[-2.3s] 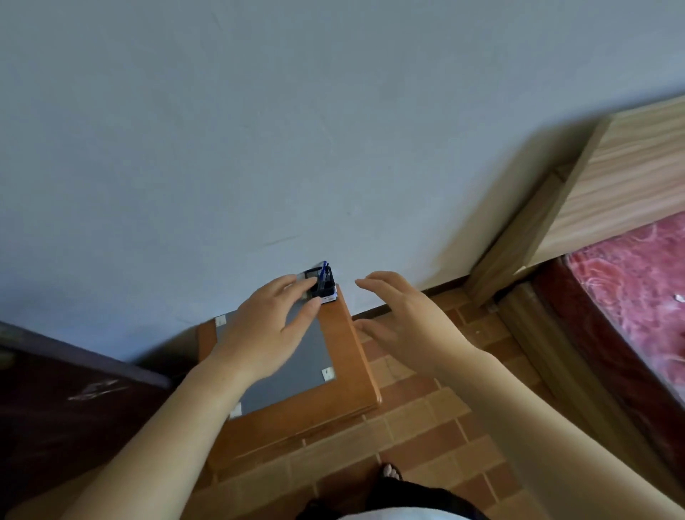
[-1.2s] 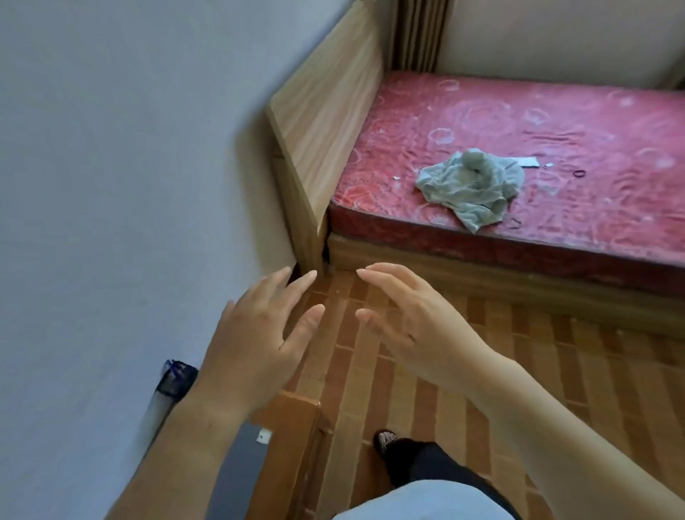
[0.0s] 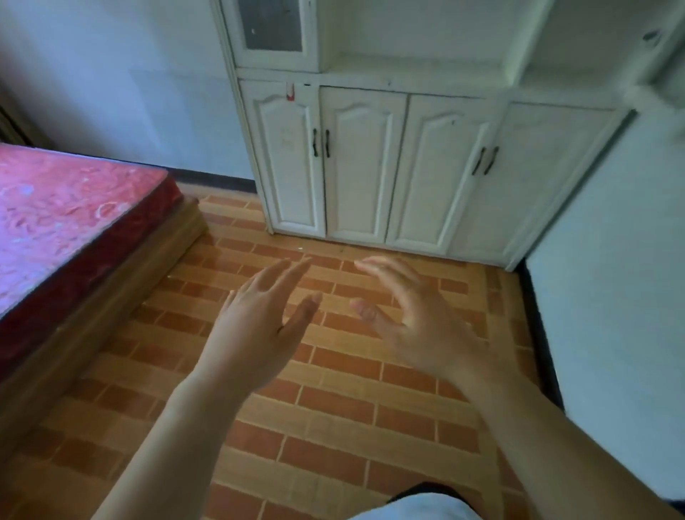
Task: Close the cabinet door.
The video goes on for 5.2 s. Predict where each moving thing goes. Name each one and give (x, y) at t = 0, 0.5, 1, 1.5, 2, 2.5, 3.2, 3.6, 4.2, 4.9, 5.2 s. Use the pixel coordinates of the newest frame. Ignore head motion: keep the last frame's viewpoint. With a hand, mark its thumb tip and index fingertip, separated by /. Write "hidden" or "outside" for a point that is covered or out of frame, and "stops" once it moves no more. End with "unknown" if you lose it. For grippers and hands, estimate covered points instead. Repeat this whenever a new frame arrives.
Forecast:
white-framed glass cabinet door with stickers: (666, 91) (666, 91) (666, 91) (666, 91) (666, 91) (666, 91) (666, 91) outside outside outside outside
left hand: (319, 292)/(313, 254) (564, 206)/(548, 179) (574, 89)/(572, 72) (650, 34)/(660, 16) outside outside outside outside outside outside outside
right hand: (350, 299)/(349, 256) (590, 221)/(579, 199) (591, 100)/(594, 88) (675, 36)/outside outside outside outside outside outside outside outside

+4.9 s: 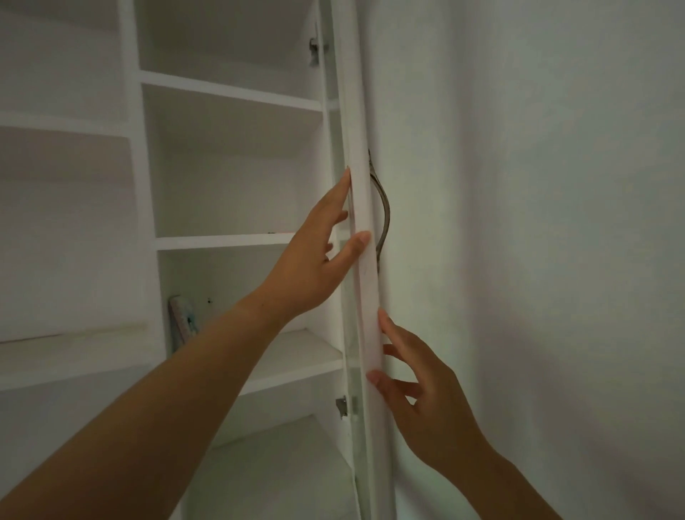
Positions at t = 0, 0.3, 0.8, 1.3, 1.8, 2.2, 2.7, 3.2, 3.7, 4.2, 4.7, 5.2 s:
white-framed glass cabinet door with stickers: (356, 214) (293, 213) (210, 218) (180, 232) (198, 236) (217, 235) (230, 238) (237, 240) (249, 239) (253, 239) stops
left hand: (373, 227)/(350, 166) (308, 234)/(291, 171) (218, 243)/(208, 183) (167, 289)/(149, 228) (156, 299)/(142, 242) (159, 296)/(140, 240) (166, 310)/(152, 258) (172, 319)/(160, 269) (191, 347)/(173, 290) (199, 364)/(187, 302) (195, 368)/(181, 304) (193, 376)/(182, 306)
right hand: (367, 368)/(378, 311) (307, 372)/(321, 315) (213, 375)/(231, 320) (155, 365)/(171, 320) (155, 371)/(170, 323) (165, 361)/(189, 301) (175, 360)/(182, 305) (180, 359)/(188, 303) (204, 359)/(218, 300) (211, 362)/(221, 305) (213, 371)/(222, 309) (213, 367)/(219, 309)

